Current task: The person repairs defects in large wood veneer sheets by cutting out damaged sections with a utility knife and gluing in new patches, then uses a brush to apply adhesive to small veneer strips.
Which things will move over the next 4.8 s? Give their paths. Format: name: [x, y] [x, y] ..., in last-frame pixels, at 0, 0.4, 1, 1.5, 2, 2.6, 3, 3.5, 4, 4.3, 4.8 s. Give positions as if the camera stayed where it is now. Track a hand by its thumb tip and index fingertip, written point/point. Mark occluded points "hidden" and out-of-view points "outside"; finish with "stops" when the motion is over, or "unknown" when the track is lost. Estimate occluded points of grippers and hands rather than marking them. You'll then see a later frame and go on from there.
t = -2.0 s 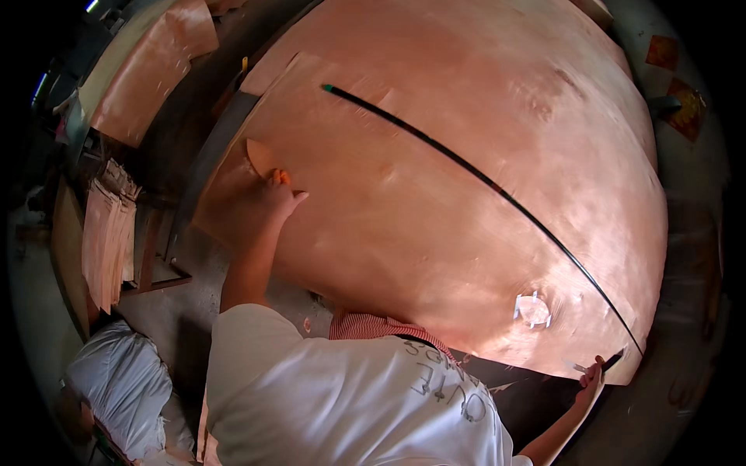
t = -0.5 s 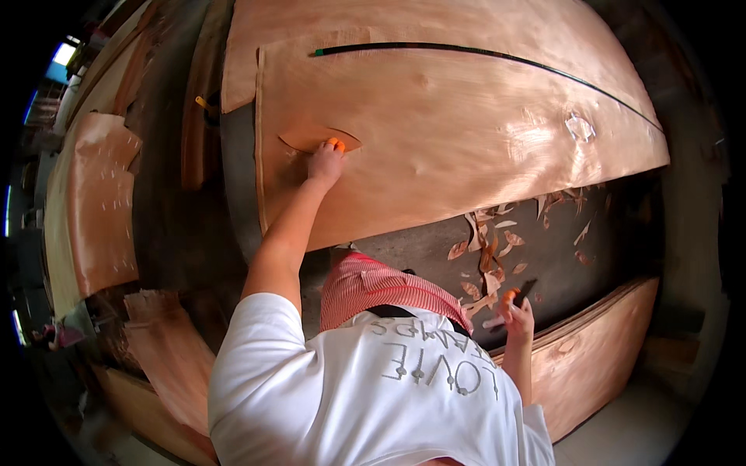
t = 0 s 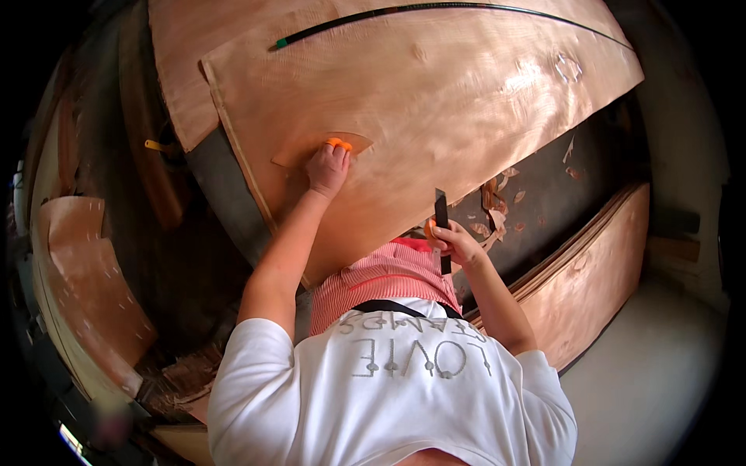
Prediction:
black utility knife: [443, 231] [409, 180] [403, 159] [401, 156] [401, 156] [400, 156] [402, 158] [389, 152] [403, 171] [437, 163] [356, 139]
white tape strip: [434, 231] [387, 161] [382, 135] [381, 137] [381, 137] [380, 137] [380, 136] [370, 137] [370, 143] [374, 144] hidden
left hand: [349, 153]/[345, 149] [353, 154]/[350, 148] [355, 175]/[353, 148] [357, 180]/[352, 149] unknown
right hand: [435, 226]/[435, 235] [396, 171]/[398, 181] [390, 145]/[386, 148] [388, 147]/[383, 150] [389, 146]/[384, 152] [388, 147]/[385, 155] [388, 147]/[384, 153] [378, 151]/[376, 153] [402, 178]/[401, 177] [429, 172]/[429, 177] [338, 134]/[333, 142]

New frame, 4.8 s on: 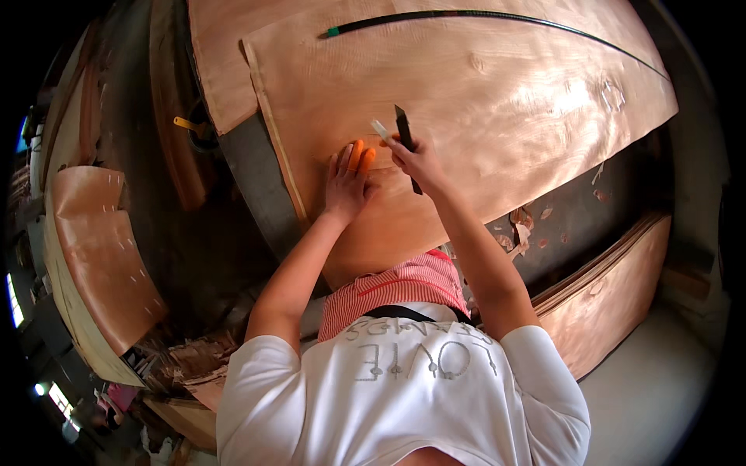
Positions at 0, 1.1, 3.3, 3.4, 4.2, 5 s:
black utility knife: [408, 147] [394, 154] [422, 173] [424, 170] [345, 157] [416, 231]
white tape strip: hidden hidden [406, 177] [406, 173] [322, 152] [321, 159]
left hand: [377, 184]/[370, 152] [357, 160]/[360, 149] [367, 196]/[374, 177] [365, 195]/[372, 175] [326, 180]/[311, 159] [326, 156]/[306, 131]
right hand: [390, 139]/[383, 147] [377, 149]/[378, 156] [415, 184]/[418, 189] [415, 184]/[418, 188] [328, 160]/[334, 166] [400, 227]/[397, 236]

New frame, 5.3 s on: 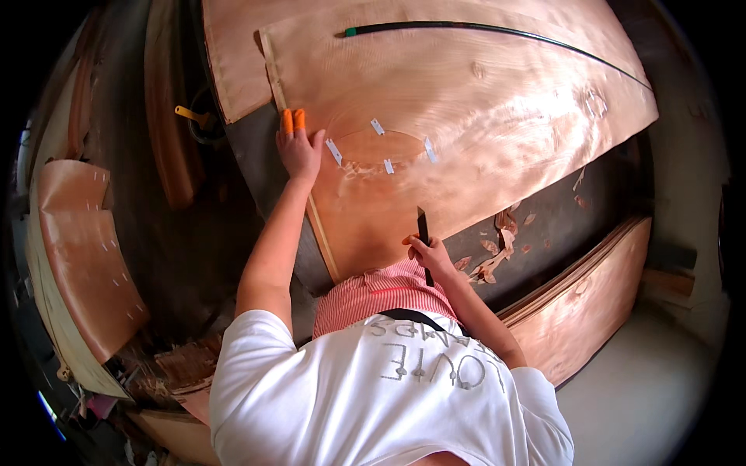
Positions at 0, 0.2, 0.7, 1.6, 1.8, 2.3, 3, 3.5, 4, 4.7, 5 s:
black utility knife: [424, 241] [423, 253] [410, 287] [331, 235] [324, 231] [317, 235] [320, 267] [316, 235] [339, 175] [290, 54] [378, 144]
long black rod with green tip: [513, 31] [513, 31] [513, 31] [513, 31] [513, 31] [513, 31] [513, 31] [513, 31] [485, 11] [428, 46] [439, 72]
large patched veneer sheet: [472, 105] [472, 105] [472, 105] [472, 105] [472, 105] [472, 105] [472, 105] [472, 105] [472, 105] [451, 110] [464, 132]
left hand: [321, 131]/[298, 114] [316, 154]/[300, 132] [321, 190]/[312, 158] [309, 214]/[320, 217] [300, 206]/[312, 208] [299, 216]/[308, 211] [290, 260]/[298, 258] [273, 195]/[277, 185] [371, 64]/[378, 50] [228, 186]/[224, 179] [248, 177]/[244, 183]
right hand: [412, 238]/[405, 245] [412, 251]/[403, 251] [400, 290]/[402, 262] [374, 233]/[335, 194] [376, 234]/[329, 188] [357, 250]/[314, 197] [379, 258]/[301, 222] [326, 221]/[303, 205] [329, 169]/[331, 154] [283, 53]/[289, 53] [356, 143]/[362, 132]

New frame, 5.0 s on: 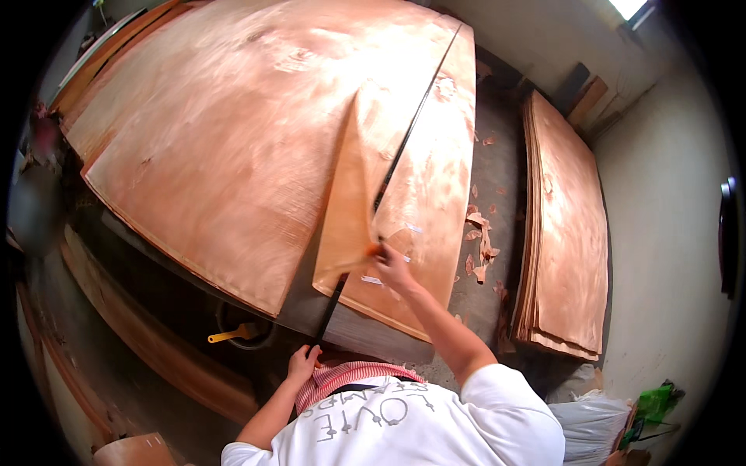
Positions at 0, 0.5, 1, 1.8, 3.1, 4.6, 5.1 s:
black utility knife: [382, 250] [430, 312] [396, 305] [526, 357] [617, 351] [615, 337] [605, 340]
long black rod with green tip: [387, 181] [343, 324] [362, 327] [535, 383] [616, 364] [615, 351] [602, 356]
large patched veneer sheet: [402, 192] [425, 203] [438, 209] [535, 236] [604, 258] [604, 276] [580, 288]
leaf-shaped veneer patch: [394, 250] hidden hidden [519, 289] [599, 314] [609, 314] [600, 319]
left hand: [317, 348]/[315, 356] [333, 328]/[326, 338] [364, 338]/[359, 336] [414, 354]/[410, 345] [517, 308]/[513, 316] [558, 324]/[552, 322] [544, 331]/[541, 332]
right hand: [370, 263]/[366, 253] [424, 322]/[422, 318] [385, 313]/[390, 310] [530, 349]/[527, 354] [611, 351]/[611, 353] [611, 337]/[611, 340] [602, 341]/[604, 339]

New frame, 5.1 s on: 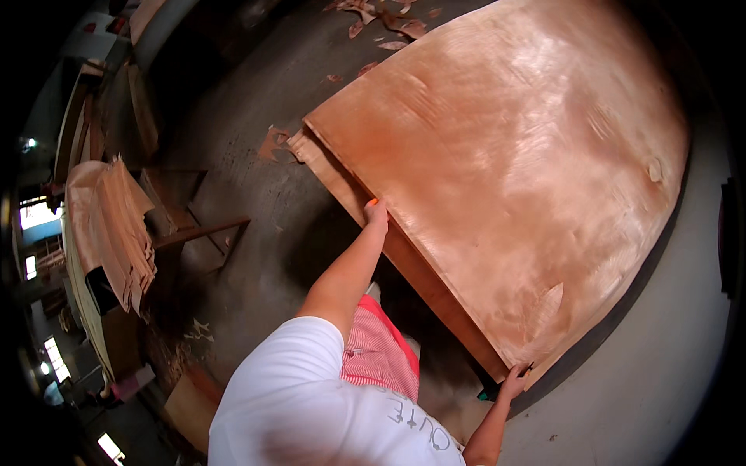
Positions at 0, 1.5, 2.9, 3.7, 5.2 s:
black utility knife: [525, 370] [501, 354] hidden hidden hidden
long black rod with green tip: [487, 391] [474, 372] [554, 294] [554, 296] [571, 277]
large patched veneer sheet: [513, 163] [492, 228] [588, 204] [567, 152] [567, 152]
leaf-shaped veneer patch: [544, 310] [528, 308] hidden hidden hidden
left hand: [382, 195]/[381, 197] [400, 210]/[391, 223] [449, 316]/[447, 299] [438, 376]/[435, 371] [507, 341]/[499, 338]
right hand: [516, 363]/[527, 367] [497, 353]/[501, 357] [371, 426]/[369, 430] [361, 431]/[361, 432] [364, 443]/[362, 445]

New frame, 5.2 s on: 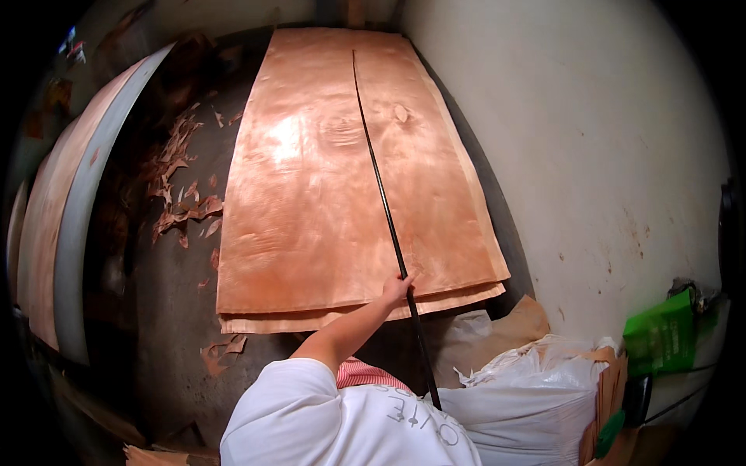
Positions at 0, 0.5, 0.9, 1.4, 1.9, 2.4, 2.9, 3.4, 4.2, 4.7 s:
black utility knife: hidden hidden hidden hidden [412, 204] [421, 292] [404, 338] [219, 301] [106, 276] [99, 268]
long black rod with green tip: [388, 216] [292, 232] [370, 204] [377, 199] [364, 128] [349, 176] [317, 206] [151, 216] [78, 220] [71, 210]
left hand: [413, 277]/[410, 282] [367, 309]/[367, 313] [405, 276]/[403, 279] [394, 256]/[396, 263] [319, 303]/[320, 308] [314, 325]/[313, 326] [297, 361]/[296, 360] [201, 386]/[202, 385] [115, 384]/[118, 382] [72, 341]/[70, 344]
right hand: [456, 419]/[461, 423] [467, 413]/[472, 418] [460, 404]/[465, 409] [443, 399]/[447, 402] [400, 216]/[405, 223] [411, 301]/[417, 305] [392, 345]/[397, 347] [212, 312]/[222, 319] [103, 279]/[107, 287] [96, 261]/[98, 268]

